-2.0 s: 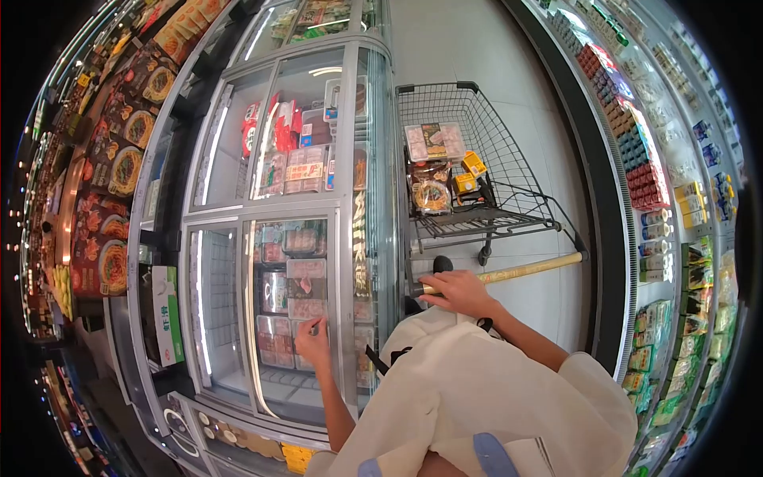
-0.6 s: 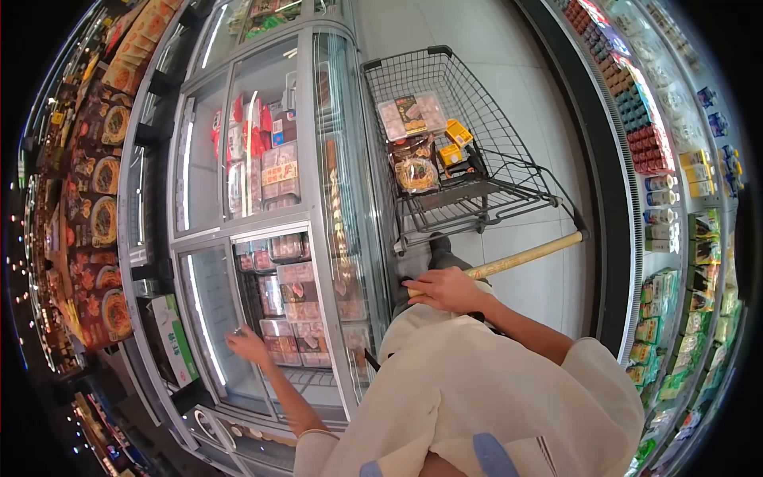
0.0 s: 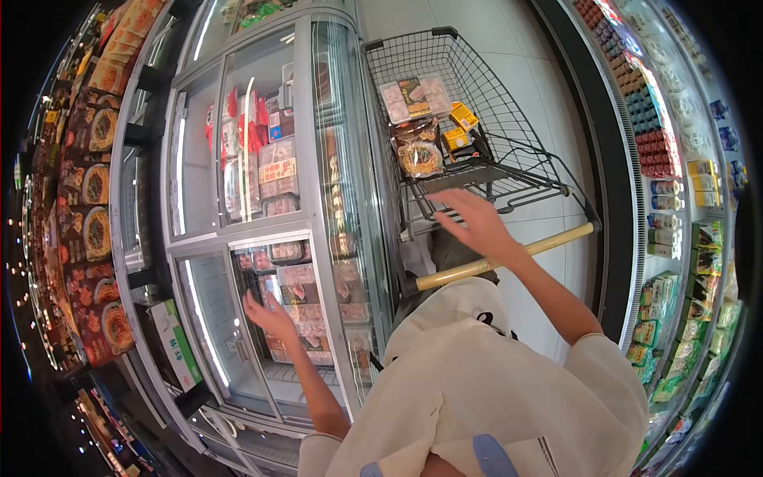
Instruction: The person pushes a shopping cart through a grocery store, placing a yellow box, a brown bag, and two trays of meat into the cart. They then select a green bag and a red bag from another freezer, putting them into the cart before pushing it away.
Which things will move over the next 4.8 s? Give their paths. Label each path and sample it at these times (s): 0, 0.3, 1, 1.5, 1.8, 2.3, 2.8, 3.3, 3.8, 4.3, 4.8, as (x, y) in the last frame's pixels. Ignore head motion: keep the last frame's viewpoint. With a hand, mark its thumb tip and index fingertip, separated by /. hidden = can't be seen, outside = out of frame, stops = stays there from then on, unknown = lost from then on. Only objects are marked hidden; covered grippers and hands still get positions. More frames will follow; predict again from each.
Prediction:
brown pasta bag: (418, 150) (418, 150) (417, 159) (413, 136) (381, 98) (202, 257) (147, 263) (79, 161) (90, 147) (103, 102) (110, 100)
left hand: (267, 293)/(249, 291) (360, 217)/(345, 207) (388, 205)/(383, 198) (378, 222)/(373, 212) (320, 267)/(306, 257) (207, 310)/(196, 304) (146, 283)/(145, 286) (78, 175)/(77, 185) (88, 159)/(88, 167) (93, 108)/(86, 118) (101, 103)/(95, 112)
right hand: (439, 218)/(434, 197) (445, 119)/(446, 109) (427, 130)/(431, 132) (420, 126)/(418, 122) (395, 76)/(389, 77) (169, 261)/(161, 242) (147, 252)/(140, 241) (83, 149)/(77, 131) (98, 146)/(91, 124) (104, 91)/(98, 73) (110, 96)/(103, 73)

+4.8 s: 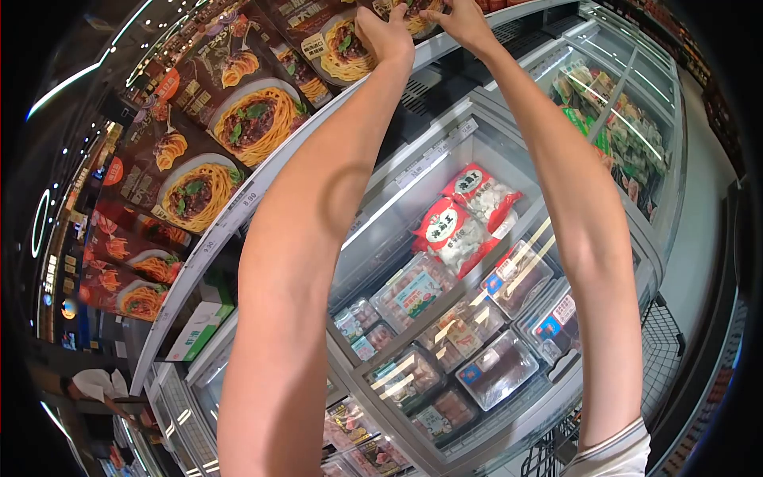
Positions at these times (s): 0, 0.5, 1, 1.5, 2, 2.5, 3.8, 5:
wire shopping cart: (657, 358) (657, 358) (657, 358) (657, 358) (657, 358) (657, 358) (612, 428) (672, 375)
brown pasta bag: (417, 17) (418, 10) outside hidden hidden hidden hidden hidden
sliding glass freezer door: (251, 390) (251, 390) (251, 390) (251, 390) (251, 390) (251, 390) (257, 383) outside
left hand: (401, 2)/(376, 0) (414, 28)/(382, 10) (381, 394)/(382, 379) outside outside outside (264, 420)/(251, 417) (556, 468)/(549, 456)
right hand: (422, 13)/outside (419, 42)/(432, 8) (453, 246)/(454, 204) outside outside (580, 441)/(594, 427) (581, 475)/(585, 467) (658, 425)/(655, 429)

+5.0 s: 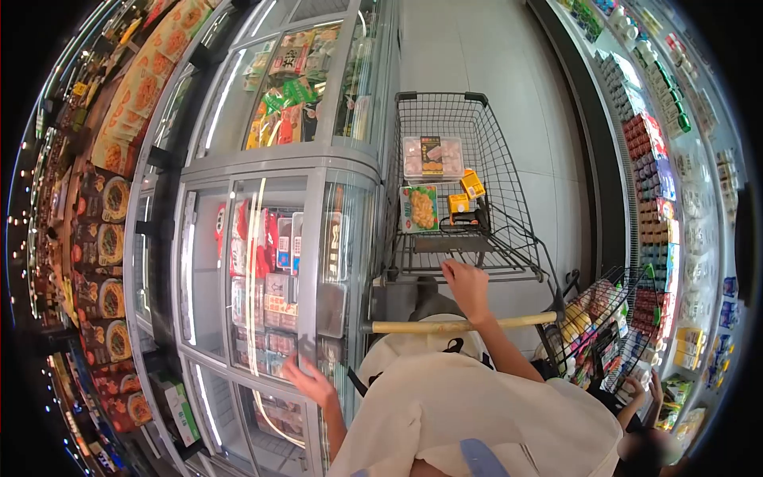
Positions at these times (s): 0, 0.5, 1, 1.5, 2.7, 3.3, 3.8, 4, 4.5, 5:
wire shopping cart: (459, 203) (458, 125) (452, 69) (450, 38) (433, 12) stops
green frozen food bag: (420, 209) (420, 209) (420, 209) (420, 209) (420, 209) (420, 209) (420, 209) (420, 209) (416, 38) outside
sliding glass freezer door: (316, 10) (316, 10) (316, 10) (316, 10) (316, 10) (311, 9) (290, 15) stops
left hand: (302, 360)/(294, 354) (404, 193)/(402, 195) (405, 94)/(401, 102) (410, 39)/(406, 44) outside (333, 14)/(316, 13) (329, 6)/(319, 8) outside (371, 1)/(370, 0) (363, 0)/outside
right hand: (444, 267)/(449, 270) (453, 157)/(459, 161) (454, 78)/(454, 67) (453, 30)/(453, 25) outside outside outside (414, 9)/(420, 12) (416, 42)/(430, 44) outside

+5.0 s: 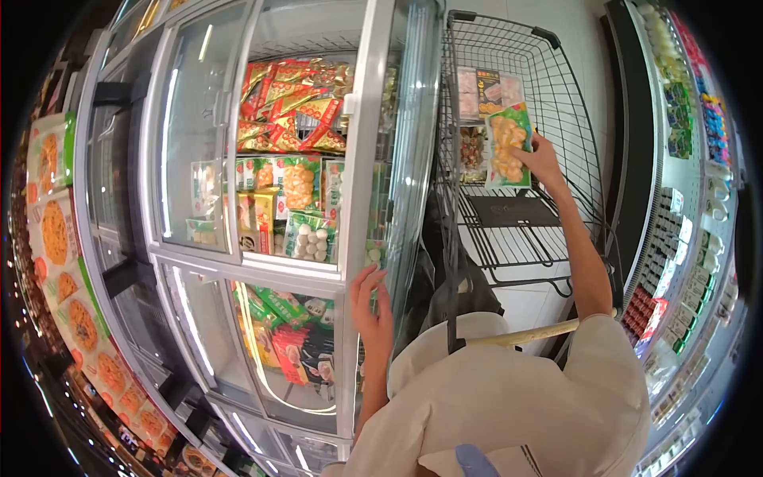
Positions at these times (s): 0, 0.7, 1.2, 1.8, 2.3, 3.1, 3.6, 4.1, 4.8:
green frozen food bag: (508, 147) (314, 172) (304, 182) (305, 165) (300, 177) (294, 175) (295, 182) stops
gold and red meatball bag: (472, 153) (472, 153) (472, 153) (472, 153) (472, 153) (464, 154) (500, 80) (295, 95) (358, 110)
left hand: (382, 288)/(382, 272) (286, 203)/(279, 205) (310, 211)/(298, 203) (337, 184)/(318, 170) (315, 188)/(299, 147) (314, 176)/(293, 148) (303, 112)/(294, 96) (282, 89)/(282, 90) (361, 129)/(369, 128)
right hand: (512, 150)/(517, 144) (290, 190)/(311, 164) (296, 192)/(312, 176) (509, 127)/(508, 120) (470, 140)/(478, 139) (462, 155)/(473, 152) (493, 97)/(509, 74) (307, 63)/(316, 56) (320, 58)/(330, 56)

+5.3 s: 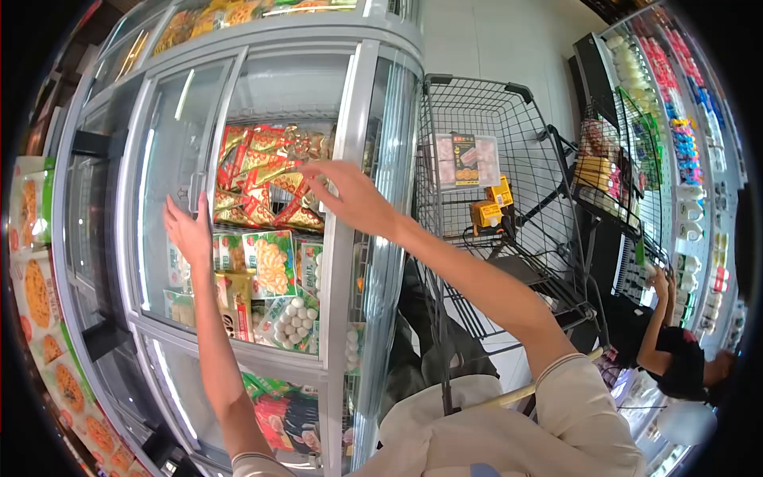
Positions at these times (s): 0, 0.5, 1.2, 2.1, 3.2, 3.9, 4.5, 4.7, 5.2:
wire shopping cart: (495, 221) (495, 221) (503, 240) (518, 268) (500, 379) (472, 423) (451, 453) (446, 462) outside
sliding glass freezer door: (181, 191) (204, 212) outside stops
left hand: (192, 201)/(173, 197) (247, 196)/(220, 189) (419, 388)/(415, 367) (475, 438)/(473, 444) outside outside outside outside outside
right hand: (314, 184)/(308, 174) (522, 330)/(521, 318) (561, 378)/(560, 376) (548, 422)/(553, 417) (567, 439)/(567, 435) (574, 443)/(574, 440) (541, 461)/(540, 461) (519, 475)/(519, 475) outside

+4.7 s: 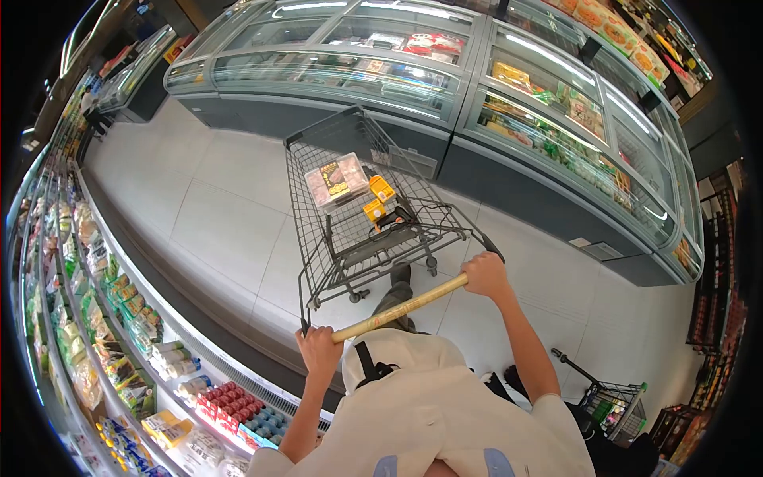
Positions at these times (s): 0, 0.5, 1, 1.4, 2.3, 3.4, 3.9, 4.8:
wire shopping cart: (370, 215) (304, 181) (277, 144) (267, 127) (232, 115) (209, 127) (195, 120) (165, 111)
left hand: (336, 336)/(332, 337) (307, 288)/(306, 294) (277, 234)/(276, 242) (263, 211)/(261, 215) (235, 189)/(232, 192) (213, 215)/(212, 216) (191, 201)/(190, 209) (158, 168)/(156, 173)
right hand: (467, 278)/(470, 277) (411, 192)/(411, 190) (368, 140)/(368, 136) (345, 116)/(346, 114) (305, 92)/(305, 91) (279, 105)/(278, 103) (253, 103)/(252, 100) (201, 88)/(202, 86)

